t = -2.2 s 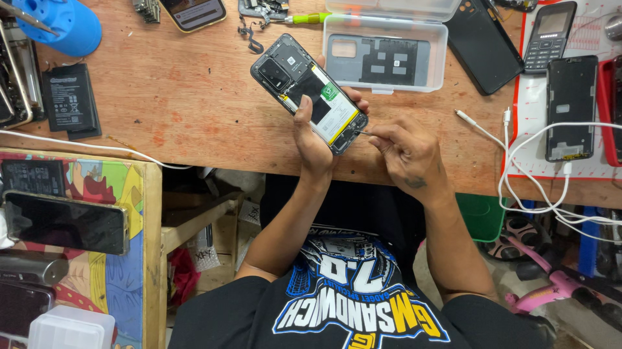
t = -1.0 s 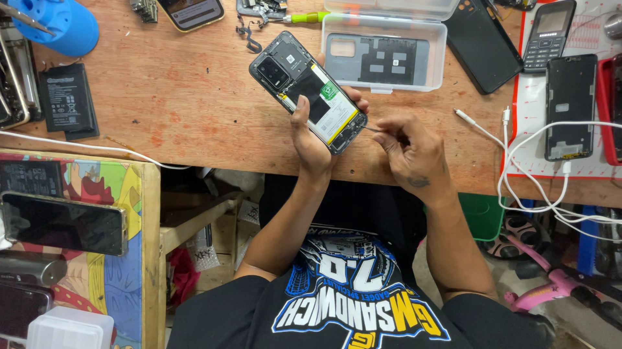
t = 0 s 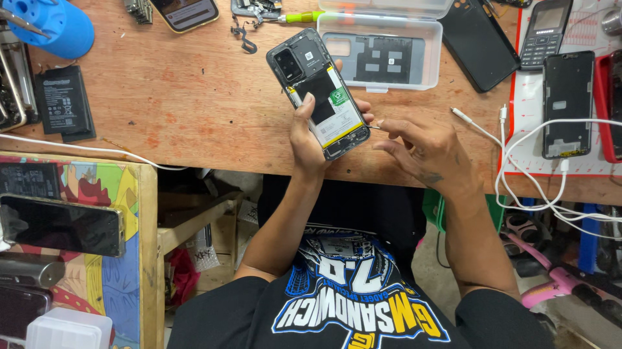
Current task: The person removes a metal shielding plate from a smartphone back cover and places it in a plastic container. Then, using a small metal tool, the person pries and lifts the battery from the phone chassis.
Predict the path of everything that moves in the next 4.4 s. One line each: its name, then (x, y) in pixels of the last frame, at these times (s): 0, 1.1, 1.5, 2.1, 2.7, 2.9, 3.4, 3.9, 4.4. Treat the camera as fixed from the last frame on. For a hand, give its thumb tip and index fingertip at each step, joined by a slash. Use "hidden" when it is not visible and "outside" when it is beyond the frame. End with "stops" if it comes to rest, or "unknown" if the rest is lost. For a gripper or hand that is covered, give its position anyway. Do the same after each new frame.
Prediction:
open smartphone with exposed battery: (318, 95) (326, 93) (328, 93) (329, 93) (332, 95) (330, 93) (326, 92) (328, 92) (339, 97)
thin metal tweezers: (381, 130) (381, 138) (382, 138) (382, 139) (383, 142) (388, 146) (391, 143) (388, 146) (405, 137)
left hand: (307, 98)/(337, 66) (302, 88)/(350, 65) (305, 87)/(352, 67) (305, 88)/(354, 68) (307, 88)/(357, 69) (306, 87)/(356, 68) (302, 88)/(347, 65) (308, 92)/(350, 67) (341, 114)/(346, 98)
right hand: (385, 140)/(385, 125) (387, 141)/(379, 131) (389, 140)/(379, 130) (391, 144)/(381, 132) (386, 143)/(380, 135) (380, 155)/(381, 142) (391, 144)/(391, 139) (388, 149)/(385, 142) (398, 141)/(401, 135)

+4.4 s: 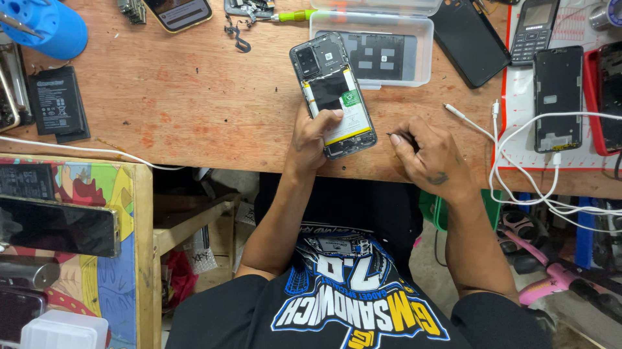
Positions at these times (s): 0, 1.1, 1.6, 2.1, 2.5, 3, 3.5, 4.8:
open smartphone with exposed battery: (333, 96) (341, 106) stops
thin metal tweezers: (400, 135) (382, 125) (378, 129) (378, 136) (377, 137) (378, 140) (380, 141) (374, 139)
left hand: (336, 113)/(341, 96) (337, 122)/(343, 111) (333, 119)/(340, 109) (332, 119)/(338, 107) (333, 119)/(339, 109) (330, 119)/(339, 107) (332, 118)/(339, 109) (330, 119)/(339, 113)
right hand: (393, 139)/(396, 133) (393, 133)/(385, 122) (388, 136)/(380, 124) (394, 144)/(381, 131) stops

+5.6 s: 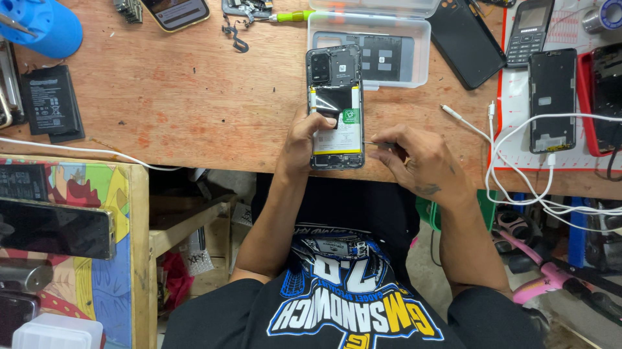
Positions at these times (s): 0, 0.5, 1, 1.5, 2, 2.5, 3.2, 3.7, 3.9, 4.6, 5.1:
right hand: (373, 153)/(377, 138) (374, 152)/(377, 137) (375, 151)/(374, 138) (376, 156)/(376, 141) (377, 159)/(376, 140) (376, 159)/(379, 145) (379, 156)/(375, 144) (380, 143)/(385, 136) (377, 144)/(387, 140) (379, 140)/(380, 127) (383, 138)/(376, 127)

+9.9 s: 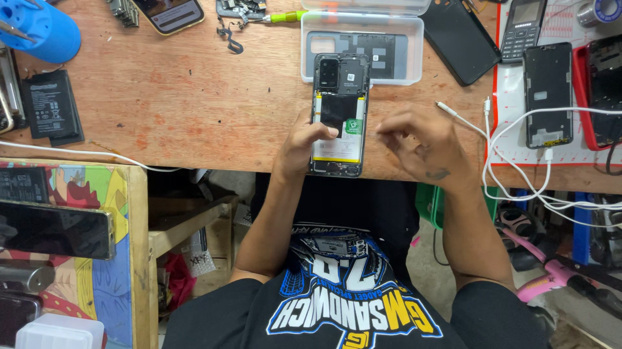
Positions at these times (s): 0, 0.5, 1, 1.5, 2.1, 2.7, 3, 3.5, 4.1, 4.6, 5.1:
open smartphone with exposed battery: (339, 115) (345, 123) stops
thin metal tweezers: (382, 134) (398, 78) (389, 79) (389, 81) (389, 81) (387, 82) (387, 83) (389, 86) stops
left hand: (331, 128)/(342, 117) (344, 122)/(349, 128) (346, 124)/(351, 128) (345, 124)/(352, 126) (344, 123)/(351, 122) (345, 125)/(352, 114) (344, 125)/(351, 111) (342, 128)/(351, 113) stops
right hand: (377, 137)/(383, 127) (398, 82)/(403, 76) (396, 81)/(395, 76) (394, 84)/(390, 78) (393, 83)/(395, 75) (394, 83)/(391, 80) (396, 85)/(390, 79) (397, 89)/(394, 84) (395, 88)/(393, 81) (395, 89)/(394, 82) (394, 93)/(395, 82)

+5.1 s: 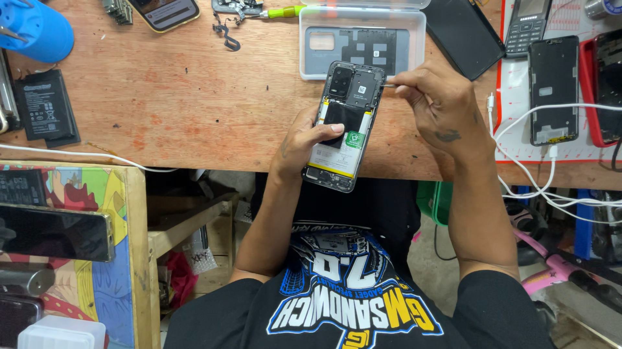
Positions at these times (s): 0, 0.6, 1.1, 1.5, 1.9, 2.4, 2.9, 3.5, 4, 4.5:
thin metal tweezers: (393, 85) (394, 87) (394, 92) (396, 93) (395, 88) (386, 90) (387, 92) (394, 95) (390, 96) (385, 97)
right hand: (393, 91)/(395, 80) (392, 96)/(396, 82) (391, 95)/(396, 87) (389, 98)/(392, 81) (395, 89)/(397, 81) (388, 90)/(389, 84) (390, 94)/(392, 87) (386, 102)/(393, 88) (387, 102)/(392, 91) (385, 102)/(388, 92)

